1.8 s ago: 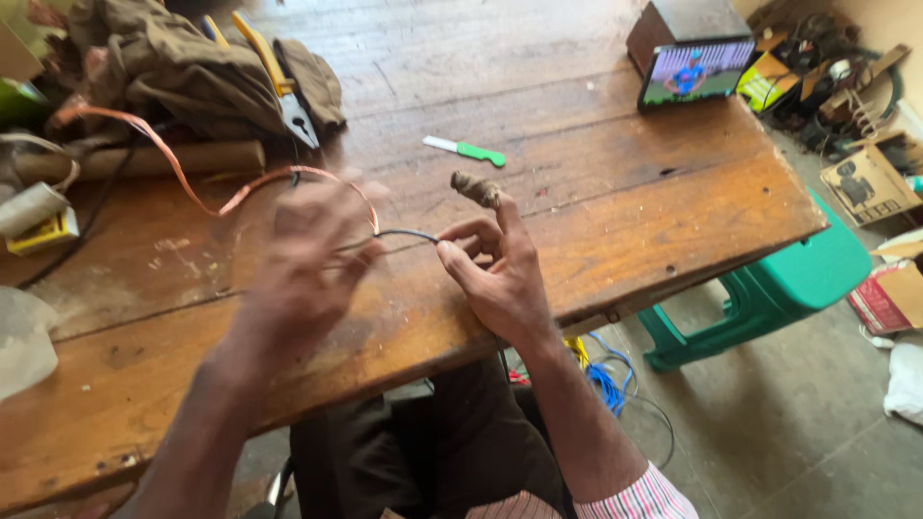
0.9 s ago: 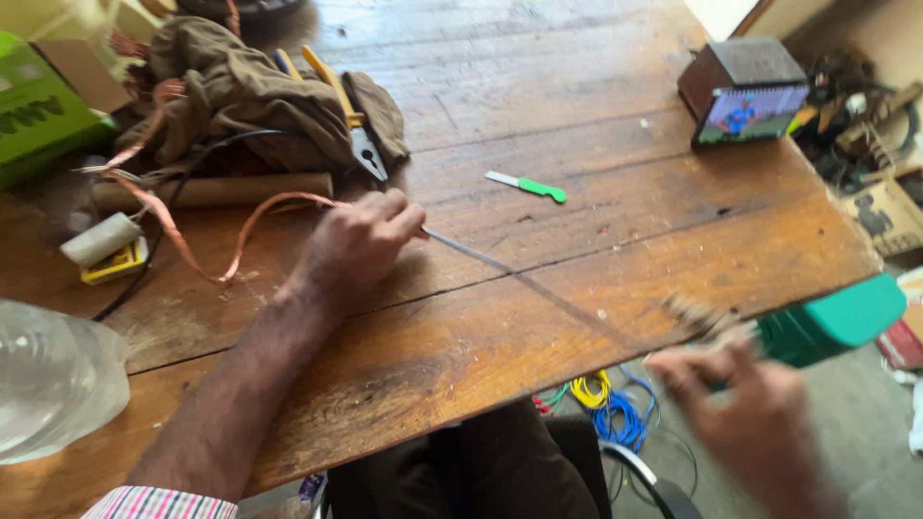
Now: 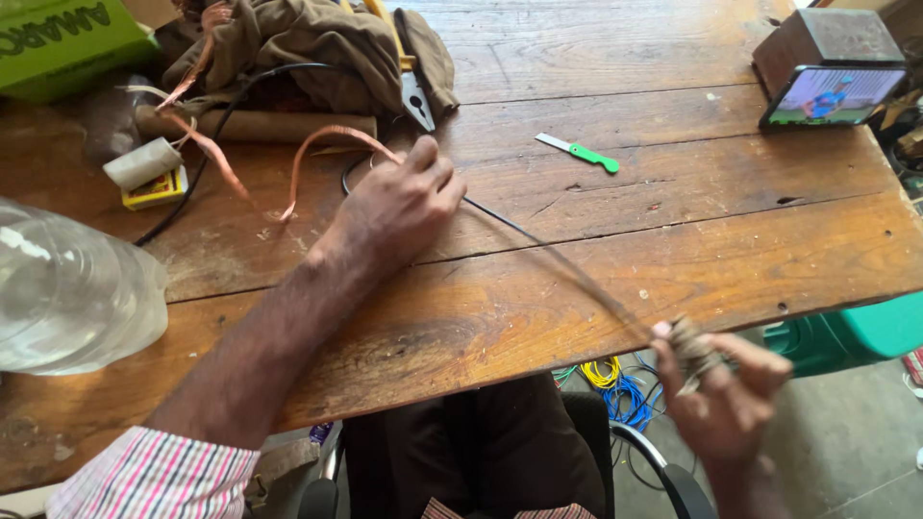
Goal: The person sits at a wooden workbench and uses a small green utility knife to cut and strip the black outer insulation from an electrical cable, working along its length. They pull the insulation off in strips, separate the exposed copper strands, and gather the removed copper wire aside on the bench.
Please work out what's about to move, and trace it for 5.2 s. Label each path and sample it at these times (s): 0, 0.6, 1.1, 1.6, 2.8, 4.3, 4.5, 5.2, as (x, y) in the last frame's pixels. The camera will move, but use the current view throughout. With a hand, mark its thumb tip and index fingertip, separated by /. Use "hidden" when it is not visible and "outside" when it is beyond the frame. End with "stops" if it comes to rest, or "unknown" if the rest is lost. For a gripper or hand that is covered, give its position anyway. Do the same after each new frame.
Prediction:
green utility knife: (578, 151) (578, 151) (588, 155) (504, 196) (511, 226) (515, 226) (518, 229) (516, 249)
black electrical cable: (541, 244) (548, 253) (531, 247) (484, 216) (479, 215) (477, 212) (476, 214) (472, 217)
left hand: (441, 189)/(440, 182) (448, 192)/(450, 189) (454, 194)/(452, 195) (455, 197)/(450, 188) (456, 199)/(453, 196) (458, 199)/(451, 196) (457, 199)/(450, 194) (452, 202)/(444, 201)
right hand: (665, 346)/(688, 339) (624, 207)/(637, 174) (590, 175)/(587, 149) (504, 204)/(503, 182) (484, 213)/(494, 205) (484, 217)/(490, 208) (487, 221)/(489, 210) (489, 232)/(487, 225)

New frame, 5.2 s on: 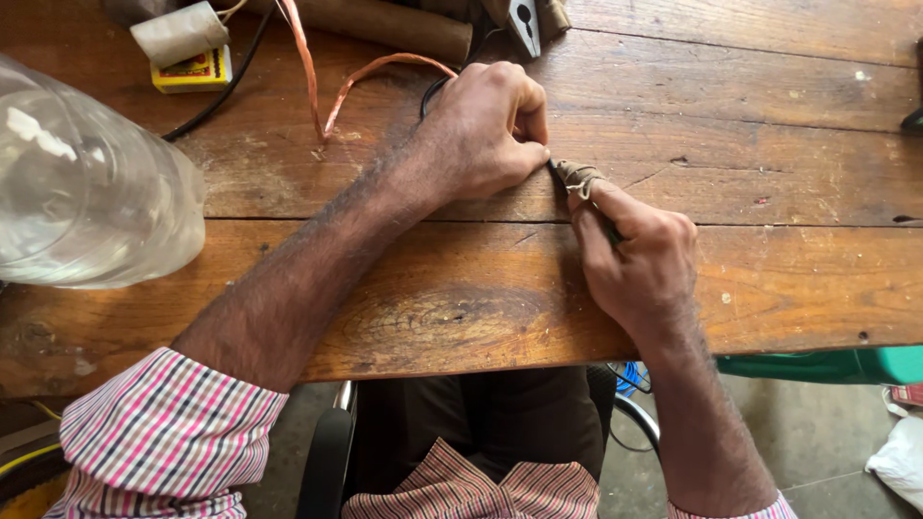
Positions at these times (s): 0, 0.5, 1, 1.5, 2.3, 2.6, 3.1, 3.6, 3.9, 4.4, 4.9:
green utility knife: (606, 225) (614, 226) (598, 206) (598, 208) (601, 222) (600, 225) (599, 240) (605, 251) (616, 263) (639, 236) (636, 258)
black electrical cable: (557, 174) (563, 182) (556, 173) (556, 174) (556, 173) (557, 179) (558, 184) (559, 185) (562, 188) (589, 217) (576, 189)
left hand: (538, 150)/(528, 147) (542, 152)/(535, 145) (542, 150)/(540, 142) (544, 152)/(539, 143) (547, 152)/(542, 144) (546, 153)/(542, 148) (546, 152)/(542, 145) (547, 156)/(543, 147) (549, 158)/(544, 148) (564, 162)/(546, 150) (574, 157)/(546, 145)
right hand: (580, 199)/(578, 190) (584, 191)/(585, 174) (573, 183)/(576, 169) (571, 183)/(577, 177) (576, 198)/(579, 196) (575, 201)/(574, 196) (571, 209)/(575, 205) (577, 229)/(584, 226) (583, 240)/(589, 234) (602, 223)/(609, 217) (608, 239)/(605, 214)

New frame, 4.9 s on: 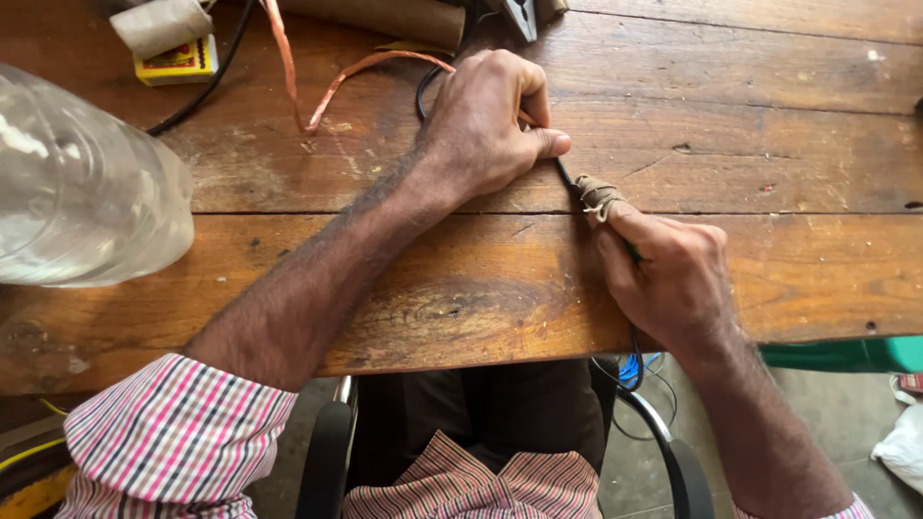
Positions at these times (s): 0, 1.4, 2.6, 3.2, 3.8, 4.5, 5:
green utility knife: (627, 245) (642, 277) (669, 290) (702, 195) (703, 209) (678, 226) (620, 209)
black electrical cable: (567, 176) (578, 194) (603, 217) (618, 250) (616, 249) (618, 244) (577, 191)
right hand: (599, 227)/(596, 202) (617, 256)/(618, 240) (646, 260)/(653, 224) (678, 192)/(716, 146) (681, 195)/(694, 195) (652, 222)/(669, 213) (596, 189)/(610, 180)

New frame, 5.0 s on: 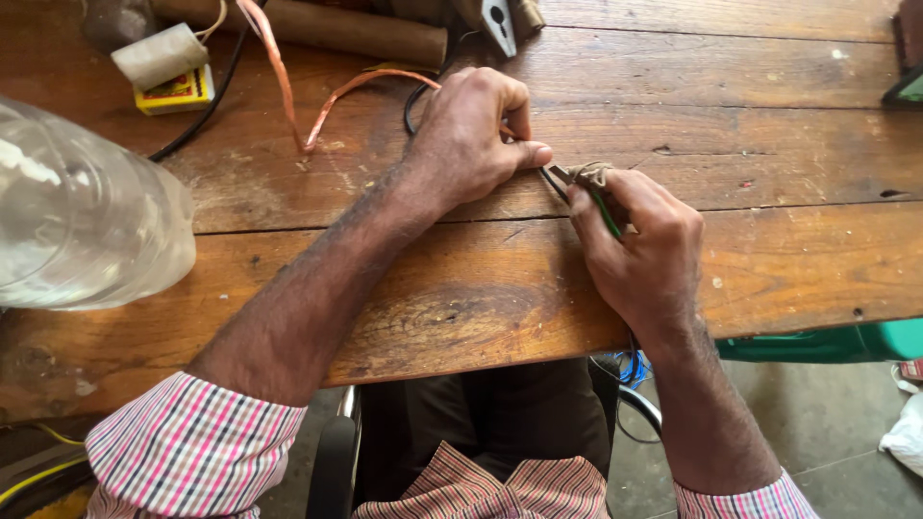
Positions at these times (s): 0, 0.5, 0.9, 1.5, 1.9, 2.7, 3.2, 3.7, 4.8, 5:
green utility knife: (600, 206) (599, 218) (607, 226) (617, 242) (624, 249) (629, 261) (636, 273) hidden hidden hidden
black electrical cable: (560, 193) (554, 189) (555, 190) (560, 194) (562, 194) (565, 198) (573, 207) (579, 205) (591, 227) (594, 232)
right hand: (575, 189)/(588, 180) (571, 202)/(588, 198) (574, 207)/(591, 200) (595, 236)/(596, 218) (597, 240)/(597, 218) (602, 252)/(611, 247) (610, 261)/(617, 251) (613, 261)/(620, 256) (623, 297)/(633, 296) (625, 308)/(636, 307)

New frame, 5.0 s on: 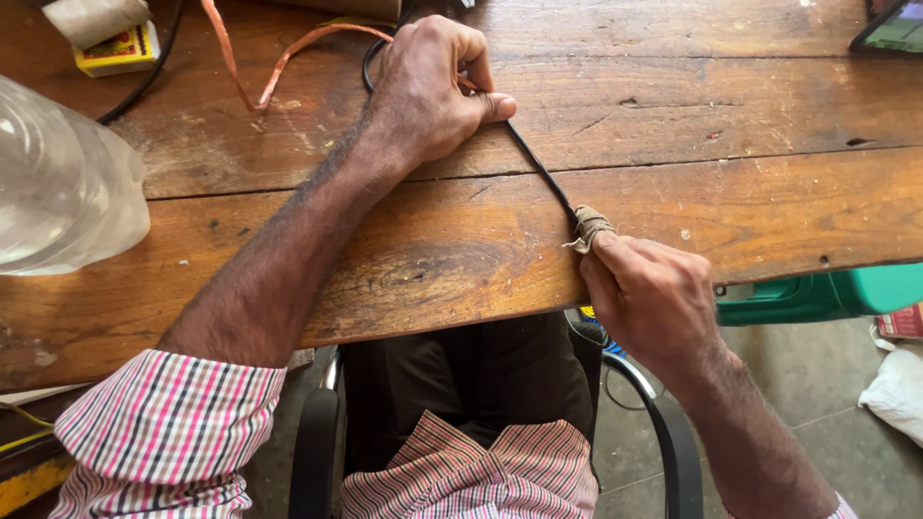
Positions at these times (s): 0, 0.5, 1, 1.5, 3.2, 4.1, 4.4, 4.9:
green utility knife: hidden hidden (617, 290) (692, 72) stops
black electrical cable: (549, 180) (552, 197) (567, 186) (582, 186) (681, 158) stops
bare copper wire strands: (258, 108) (253, 107) (250, 111) (276, 116) outside (645, 116) (609, 84) outside
left hand: (512, 108)/(481, 96) (510, 110)/(479, 97) (498, 96)/(468, 87) (485, 82)/(488, 34) unknown
right hand: (585, 257)/(595, 255) (584, 281)/(596, 280) (601, 278)/(606, 250) (534, 103)/(563, 8) outside outside outside outside

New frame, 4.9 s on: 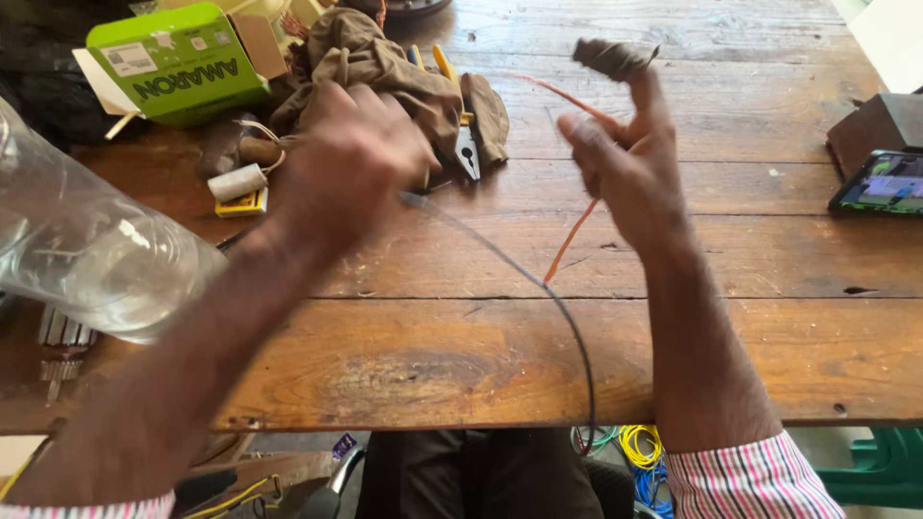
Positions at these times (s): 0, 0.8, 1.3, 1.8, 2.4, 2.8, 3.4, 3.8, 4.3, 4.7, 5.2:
black electrical cable: (548, 288) (553, 317) (543, 331) stops
bare copper wire strands: (584, 108) (454, 225) (461, 235) stops
left hand: (409, 132)/(389, 146) (574, 270)/(561, 257) (561, 270)/(546, 261) stops
right hand: (568, 124)/(596, 60) (542, 114)/(571, 89) (541, 502)/(526, 491) (537, 376)/(546, 371) (556, 352)/(567, 349) (562, 364)/(573, 360) (566, 372)/(579, 370) (566, 364)/(580, 363) (564, 367)/(581, 367) (569, 362)/(586, 363) (565, 379)/(583, 379)

